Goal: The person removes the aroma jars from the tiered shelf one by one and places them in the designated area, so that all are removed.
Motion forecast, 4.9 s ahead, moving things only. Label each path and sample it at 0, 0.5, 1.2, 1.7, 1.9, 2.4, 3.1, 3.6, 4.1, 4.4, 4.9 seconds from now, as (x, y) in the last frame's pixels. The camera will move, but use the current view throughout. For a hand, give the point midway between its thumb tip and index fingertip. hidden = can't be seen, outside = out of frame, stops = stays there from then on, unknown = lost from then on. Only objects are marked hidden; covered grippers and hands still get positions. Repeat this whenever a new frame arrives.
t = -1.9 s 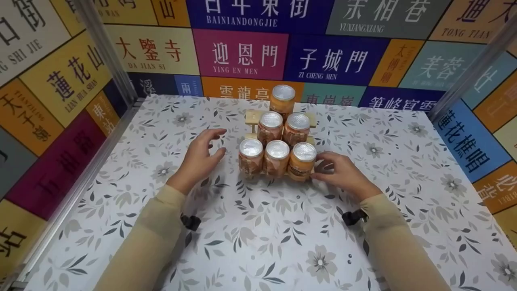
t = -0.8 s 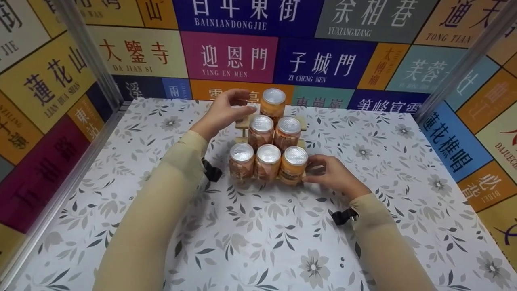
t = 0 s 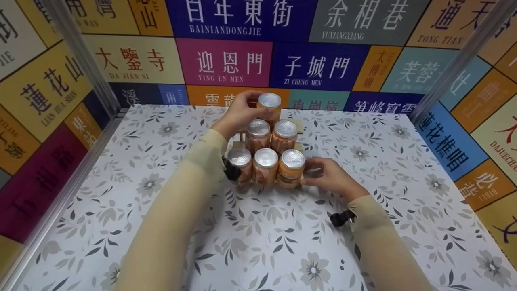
orange aroma jar with silver lid: (269, 107) (264, 106) (219, 103) (197, 124) (197, 133) (200, 145) stops
left hand: (273, 100) (266, 98) (222, 91) (202, 111) (203, 120) (205, 133) (206, 136) (202, 132) (211, 118) (226, 117) (252, 123)

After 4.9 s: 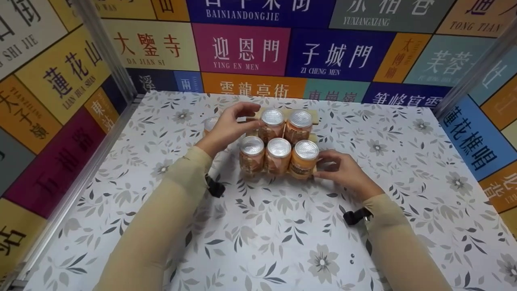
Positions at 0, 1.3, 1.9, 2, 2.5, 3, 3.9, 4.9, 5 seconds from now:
brown aroma jar with silver lid: (271, 125) (267, 123) (241, 112) (233, 111) (205, 112) (183, 121) (187, 132) stops
left hand: (267, 111) (273, 112) (246, 98) (238, 96) (209, 98) (187, 108) (190, 122) (225, 101) (238, 103)

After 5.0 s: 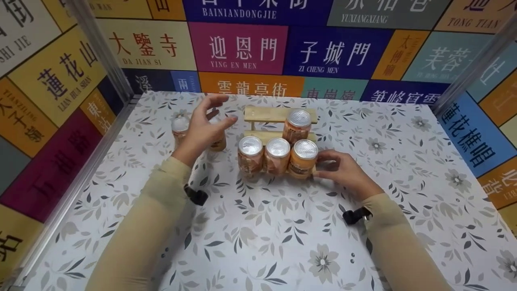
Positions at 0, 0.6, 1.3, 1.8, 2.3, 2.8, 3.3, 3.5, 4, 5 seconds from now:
brown aroma jar with silver lid: (297, 126) (297, 126) (298, 125) (298, 125) (298, 125) (287, 117) (258, 105) (243, 109) (217, 127) (209, 156)
left hand: (237, 103) (290, 107) (302, 112) (304, 117) (304, 117) (291, 105) (260, 94) (245, 97) (219, 113) (211, 145)

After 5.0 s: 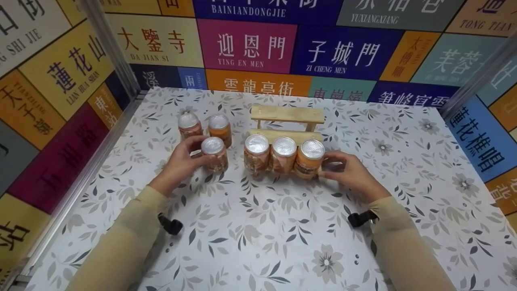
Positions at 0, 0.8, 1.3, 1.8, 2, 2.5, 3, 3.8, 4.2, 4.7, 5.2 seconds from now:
brown aroma jar with silver lid: (257, 153) (257, 153) (257, 153) (257, 153) (256, 153) (257, 153) (249, 149) (189, 133) (181, 146) (184, 156) (183, 156)
left hand: (217, 143) (215, 140) (226, 130) (255, 140) (259, 141) (262, 141) (256, 139) (195, 120) (185, 134) (188, 145) (187, 144)

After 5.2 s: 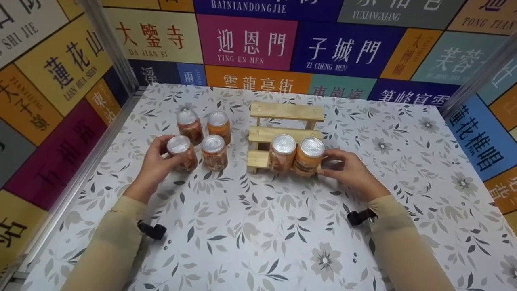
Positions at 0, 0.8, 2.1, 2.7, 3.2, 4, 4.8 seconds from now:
brown aroma jar with silver lid: (283, 153) (283, 153) (282, 152) (282, 153) (279, 156) (250, 169) (211, 175)
left hand: (186, 141) (229, 125) (286, 143) (287, 142) (283, 146) (252, 159) (213, 165)

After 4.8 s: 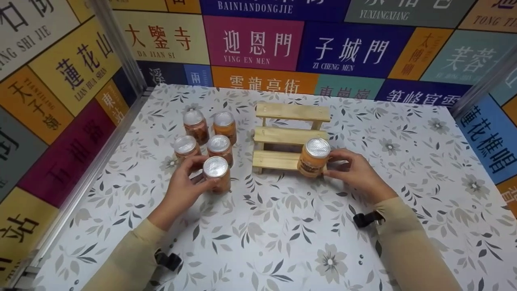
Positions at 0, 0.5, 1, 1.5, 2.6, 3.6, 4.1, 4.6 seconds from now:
orange aroma jar with silver lid: (314, 157) (314, 157) (314, 157) (314, 157) (314, 157) (314, 158) (307, 161) (279, 159)
left hand: (219, 165) (217, 166) (225, 152) (269, 146) (314, 147) (321, 147) (314, 151) (283, 147)

